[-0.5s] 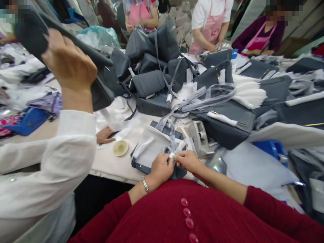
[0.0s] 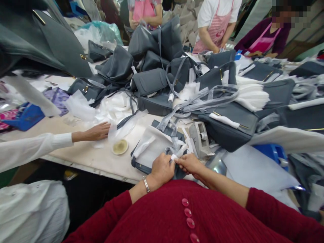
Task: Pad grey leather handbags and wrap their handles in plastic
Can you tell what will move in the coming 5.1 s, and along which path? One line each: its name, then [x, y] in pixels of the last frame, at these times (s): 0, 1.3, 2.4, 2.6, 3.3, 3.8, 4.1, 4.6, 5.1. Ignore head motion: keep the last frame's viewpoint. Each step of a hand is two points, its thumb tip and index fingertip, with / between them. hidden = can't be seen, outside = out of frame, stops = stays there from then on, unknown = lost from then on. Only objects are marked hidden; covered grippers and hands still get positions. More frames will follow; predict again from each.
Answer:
grey leather handbag with white padding and plastic-wrapped straps: [157, 151] [163, 155] [168, 155] [168, 155] [169, 155] [169, 153] [170, 156] [174, 157] [172, 156]
left hand: [172, 162]/[171, 163] [151, 152]/[148, 145] [149, 137]/[154, 134] [147, 137]/[151, 130] [145, 152]/[143, 156] [144, 147]/[142, 150] [156, 119]/[157, 125] [161, 129]/[158, 131] [156, 111]/[165, 126]
right hand: [174, 159]/[180, 166] [174, 163]/[173, 152] [177, 132]/[180, 125] [161, 124]/[161, 123] [160, 126]/[162, 130] [159, 123]/[158, 127] [158, 140]/[154, 140] [195, 87]/[187, 85] [163, 115]/[160, 110]

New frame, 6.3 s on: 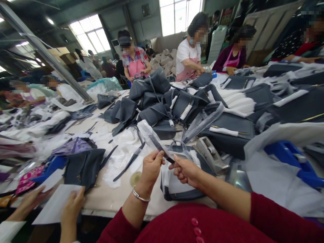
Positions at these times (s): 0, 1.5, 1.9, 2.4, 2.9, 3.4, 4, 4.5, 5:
left hand: [163, 152]/[163, 159] [170, 164]/[169, 171] [171, 166]/[170, 172] [172, 162]/[168, 170] [175, 171]/[170, 177] [172, 167]/[168, 173] [168, 165]/[166, 172] [175, 178]/[171, 184] [167, 160]/[164, 167]
right hand: [174, 155]/[171, 168] [171, 168]/[176, 173] [172, 162]/[177, 167] [172, 169]/[175, 173] [172, 163]/[178, 166] [172, 170]/[179, 172] [173, 175]/[176, 178] [171, 169]/[177, 172] [178, 189]/[184, 191]

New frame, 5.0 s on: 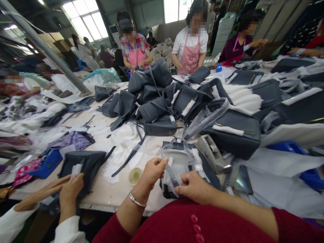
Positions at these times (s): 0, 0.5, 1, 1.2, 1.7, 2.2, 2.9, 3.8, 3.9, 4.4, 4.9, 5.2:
grey leather handbag with white padding and plastic-wrapped straps: [188, 171] [189, 171] [188, 171] [189, 171] [188, 170] [185, 170] [184, 168] stops
left hand: [167, 160]/[164, 167] [164, 157]/[166, 164] [173, 170]/[172, 174] [177, 176]/[174, 182] [173, 165]/[170, 168] [172, 163]/[168, 169] [173, 161]/[170, 168] [165, 148]/[166, 150] [167, 150]/[168, 154] [171, 147]/[171, 152] [170, 144]/[169, 147] [165, 150]/[164, 153]
right hand: [179, 191]/[185, 194] [177, 178]/[181, 182] [174, 177]/[181, 180] [178, 166]/[183, 171] [174, 174]/[178, 177] [171, 163]/[174, 165] [172, 156]/[176, 157] [171, 151]/[175, 154] [171, 151]/[175, 154] [170, 151]/[175, 155] [171, 153]/[174, 157] [172, 150]/[176, 154]

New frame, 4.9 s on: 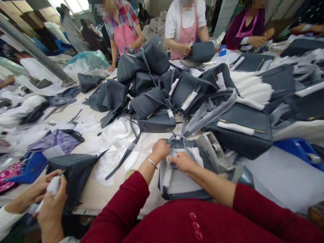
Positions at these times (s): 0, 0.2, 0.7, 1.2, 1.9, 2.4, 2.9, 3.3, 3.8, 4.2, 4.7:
grey leather handbag with white padding and plastic-wrapped straps: [184, 173] [184, 173] [185, 177] [187, 176] [185, 172] [185, 171] [189, 171] [184, 176] [184, 178] stops
small white wrapping strip: hidden [163, 153] [166, 163] [170, 163] [172, 161] [174, 162] [172, 160] [164, 161] [163, 166] [160, 171] [162, 171]
left hand: [168, 145]/[167, 148] [162, 154]/[161, 156] [171, 179]/[165, 180] [169, 180]/[166, 182] [172, 174]/[168, 171] [172, 174]/[172, 171] [174, 170]/[173, 171] [166, 172]/[164, 169] [165, 177]/[164, 171] [162, 181]/[164, 177] [163, 182]/[166, 176]
right hand: [169, 158]/[173, 161] [171, 154]/[175, 158] [171, 155]/[177, 157] [171, 161]/[177, 163] [169, 168]/[173, 171] [170, 164]/[173, 169] [175, 169]/[177, 172] [245, 182]/[240, 182] [244, 194]/[236, 188] [184, 185]/[184, 191] [169, 181]/[168, 185]

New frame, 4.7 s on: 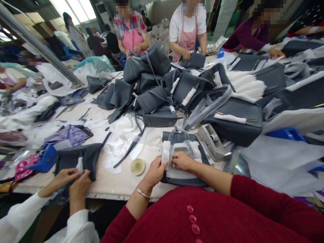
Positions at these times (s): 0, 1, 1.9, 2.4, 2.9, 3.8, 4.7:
left hand: [167, 161]/[169, 158] [171, 162]/[170, 166] [172, 161]/[169, 168] [172, 163]/[171, 164] unknown
right hand: [171, 162]/[171, 165] [173, 162]/[174, 164] [179, 163]/[174, 164] [172, 165]/[173, 165] unknown

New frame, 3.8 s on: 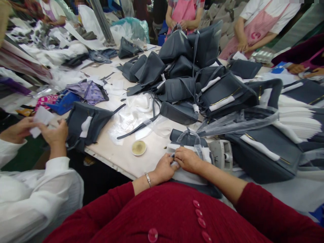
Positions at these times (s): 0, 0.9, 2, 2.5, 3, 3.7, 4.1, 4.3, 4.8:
left hand: [179, 166]/[179, 164] [179, 167]/[179, 169] [177, 165]/[177, 167] [177, 161]/[175, 165] [177, 159]/[174, 159] [177, 161]/[176, 162] [177, 162]/[177, 163] [176, 163]/[177, 162] [178, 164]/[179, 160]
right hand: [175, 159]/[176, 162] [177, 162]/[176, 165] [179, 166]/[174, 165] [251, 176]/[246, 173] [240, 175]/[238, 176] [239, 192]/[237, 195] [186, 166]/[186, 172] [180, 163]/[180, 169] [179, 160]/[183, 167]

